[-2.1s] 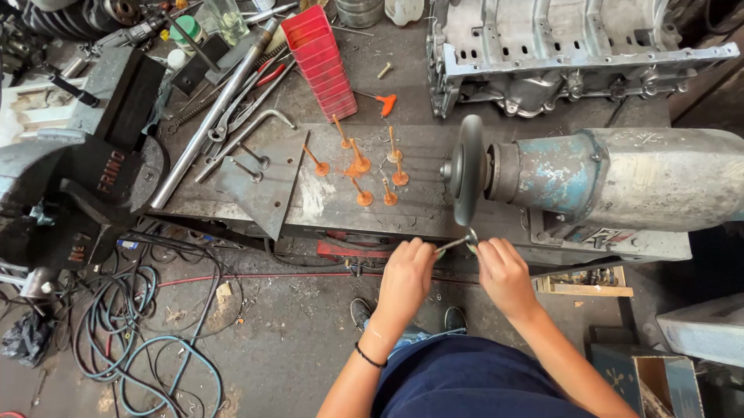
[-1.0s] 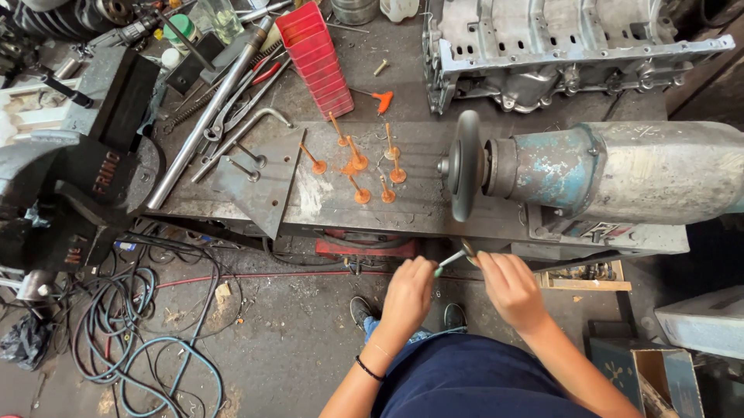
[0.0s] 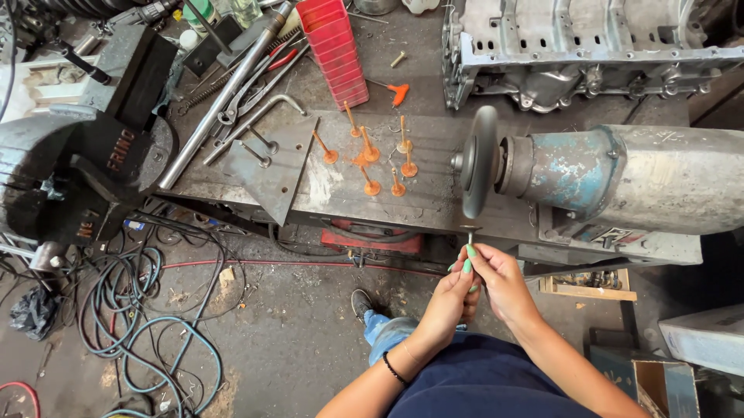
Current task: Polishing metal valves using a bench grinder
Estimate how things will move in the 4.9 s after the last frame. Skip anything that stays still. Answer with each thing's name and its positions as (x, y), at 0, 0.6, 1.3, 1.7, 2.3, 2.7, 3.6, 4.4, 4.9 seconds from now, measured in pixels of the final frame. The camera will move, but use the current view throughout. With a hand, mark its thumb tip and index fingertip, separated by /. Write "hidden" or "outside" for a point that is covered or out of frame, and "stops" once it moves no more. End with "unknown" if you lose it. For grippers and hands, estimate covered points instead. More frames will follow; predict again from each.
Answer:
steel engine valve: (470, 242) (471, 233) (484, 256) (471, 237) (468, 229) (467, 228) (473, 238) (475, 229) (487, 229)
left hand: (470, 264)/(467, 290) (472, 257)/(467, 283) (479, 283)/(484, 302) (468, 268)/(466, 281) (470, 257)/(469, 273) (470, 256)/(469, 274) (479, 270)/(479, 290) (478, 264)/(482, 282) (486, 268)/(490, 278)
right hand: (468, 251)/(462, 262) (469, 244)/(462, 252) (480, 269)/(467, 275) (469, 246)/(460, 250) (464, 236)/(457, 246) (464, 235)/(456, 246) (469, 247)/(462, 248) (475, 237)/(466, 247) (486, 240)/(475, 249)

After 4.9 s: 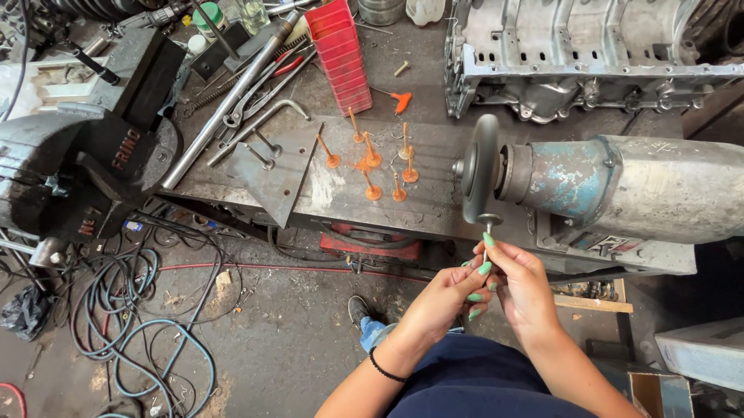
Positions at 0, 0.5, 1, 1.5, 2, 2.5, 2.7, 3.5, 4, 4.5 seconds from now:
steel engine valve: (488, 232) (502, 256) (469, 240) (476, 243) (513, 232) (514, 237) (512, 241) (510, 293) (478, 267) (476, 238)
left hand: (487, 270)/(491, 280) (489, 280)/(487, 281) (476, 278)/(479, 301) (481, 278)/(485, 299) (521, 278)/(529, 297) (554, 356)/(539, 389) (531, 332)/(531, 373) (501, 304)/(524, 280) (491, 269)/(497, 290) (483, 246)/(492, 263)
right hand: (487, 243)/(476, 252) (495, 267)/(489, 262) (464, 248)/(461, 262) (469, 245)/(467, 261) (514, 271)/(507, 245) (510, 232)/(504, 230) (512, 244)/(504, 240) (514, 332)/(509, 323) (496, 313)/(481, 291) (484, 275)/(483, 289)

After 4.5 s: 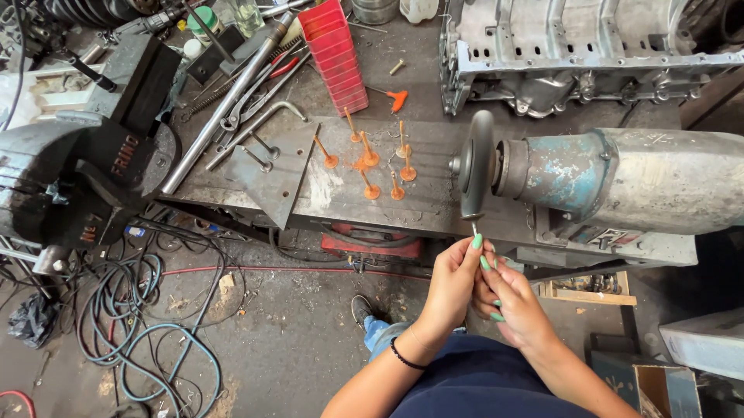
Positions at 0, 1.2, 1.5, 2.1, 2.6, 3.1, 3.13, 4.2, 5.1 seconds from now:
steel engine valve: (474, 231) (467, 236) (497, 271) (474, 233) (475, 230) (482, 230) (482, 230) (477, 231) (487, 268)
left hand: (481, 239)/(491, 256) (476, 247)/(493, 253) (493, 279)/(498, 283) (481, 235)/(490, 255) (482, 234)/(491, 253) (488, 234)/(497, 252) (489, 234)/(498, 252) (483, 235)/(492, 252) (482, 268)/(491, 268)
right hand: (483, 268)/(483, 282) (479, 267)/(471, 283) (492, 286)/(492, 299) (477, 267)/(478, 281) (478, 267)/(482, 282) (483, 267)/(481, 277) (483, 266)/(480, 276) (478, 267)/(477, 277) (480, 277)/(479, 282)

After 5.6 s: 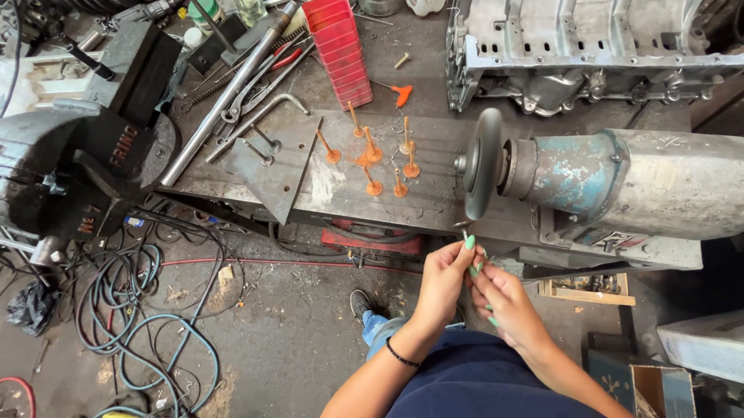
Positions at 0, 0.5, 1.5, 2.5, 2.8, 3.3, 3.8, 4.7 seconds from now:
steel engine valve: (465, 236) (484, 229) (519, 288) (316, 207) (265, 159) (258, 163) (246, 151) (246, 151)
rusty orange engine valve: (399, 185) (399, 185) (399, 185) (399, 185) (399, 185) (399, 185) (399, 185) (375, 195)
left hand: (474, 240)/(482, 257) (490, 233)/(500, 251) (507, 290)/(514, 288) (329, 219)/(337, 230) (265, 167)/(274, 171) (270, 153)/(262, 158) (260, 155)/(242, 148) (289, 203)/(296, 195)
right hand: (473, 274)/(472, 281) (488, 266)/(486, 284) (495, 285)/(504, 309) (392, 293)/(384, 289) (343, 277)/(341, 273) (330, 257)/(328, 252) (344, 213)/(347, 207) (391, 211)/(387, 205)

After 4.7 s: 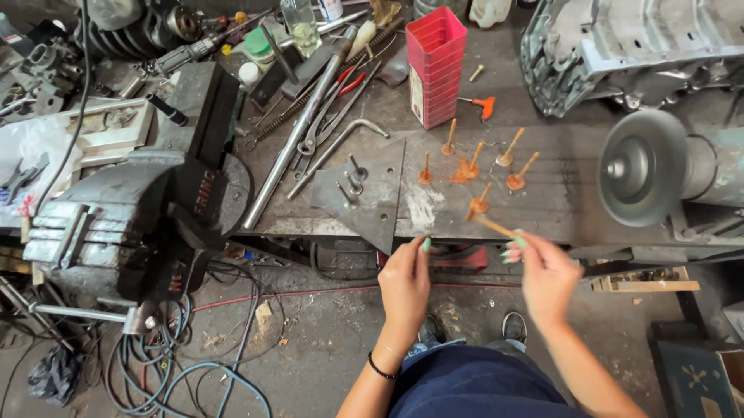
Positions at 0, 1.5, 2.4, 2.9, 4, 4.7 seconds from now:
rusty orange engine valve: (493, 225) (482, 251) (567, 273) (627, 280) (644, 230) (650, 230)
left hand: (425, 247)/(429, 237) (422, 271)/(431, 260) (601, 294)/(607, 278) (656, 285)/(651, 266) (609, 228)/(597, 229) (608, 224)/(601, 238)
right hand: (519, 241)/(516, 235) (485, 279)/(483, 288) (574, 301)/(566, 324) (641, 316)/(612, 300) (687, 228)/(680, 235) (698, 229)/(691, 236)

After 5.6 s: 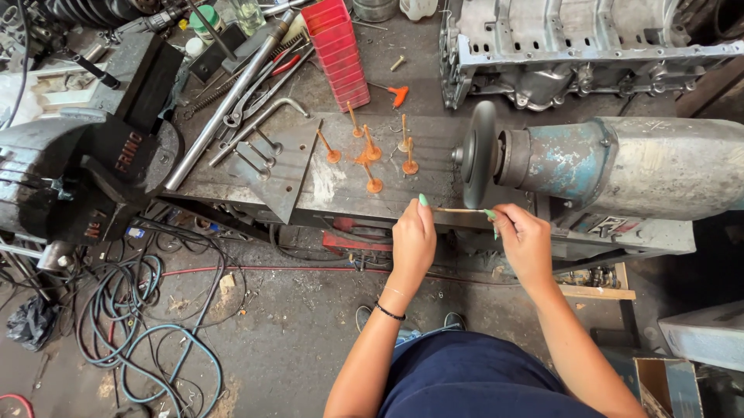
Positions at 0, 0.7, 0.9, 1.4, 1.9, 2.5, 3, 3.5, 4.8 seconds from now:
rusty orange engine valve: (458, 210) (481, 210) (482, 210) (459, 209) (473, 210) (470, 209) (456, 209) (455, 209) (460, 216)
left hand: (423, 204)/(426, 219) (454, 215)/(453, 204) (455, 215)/(454, 205) (429, 211)/(433, 199) (445, 211)/(443, 198) (439, 208)/(442, 197) (428, 204)/(431, 200) (426, 207)/(429, 200) (430, 204)/(431, 216)
right hand: (492, 210)/(488, 219) (520, 207)/(516, 210) (521, 205)/(517, 209) (495, 211)/(491, 211) (510, 212)/(509, 213) (507, 210)/(508, 213) (494, 209)/(495, 214) (494, 210)/(494, 215) (497, 219)/(495, 217)

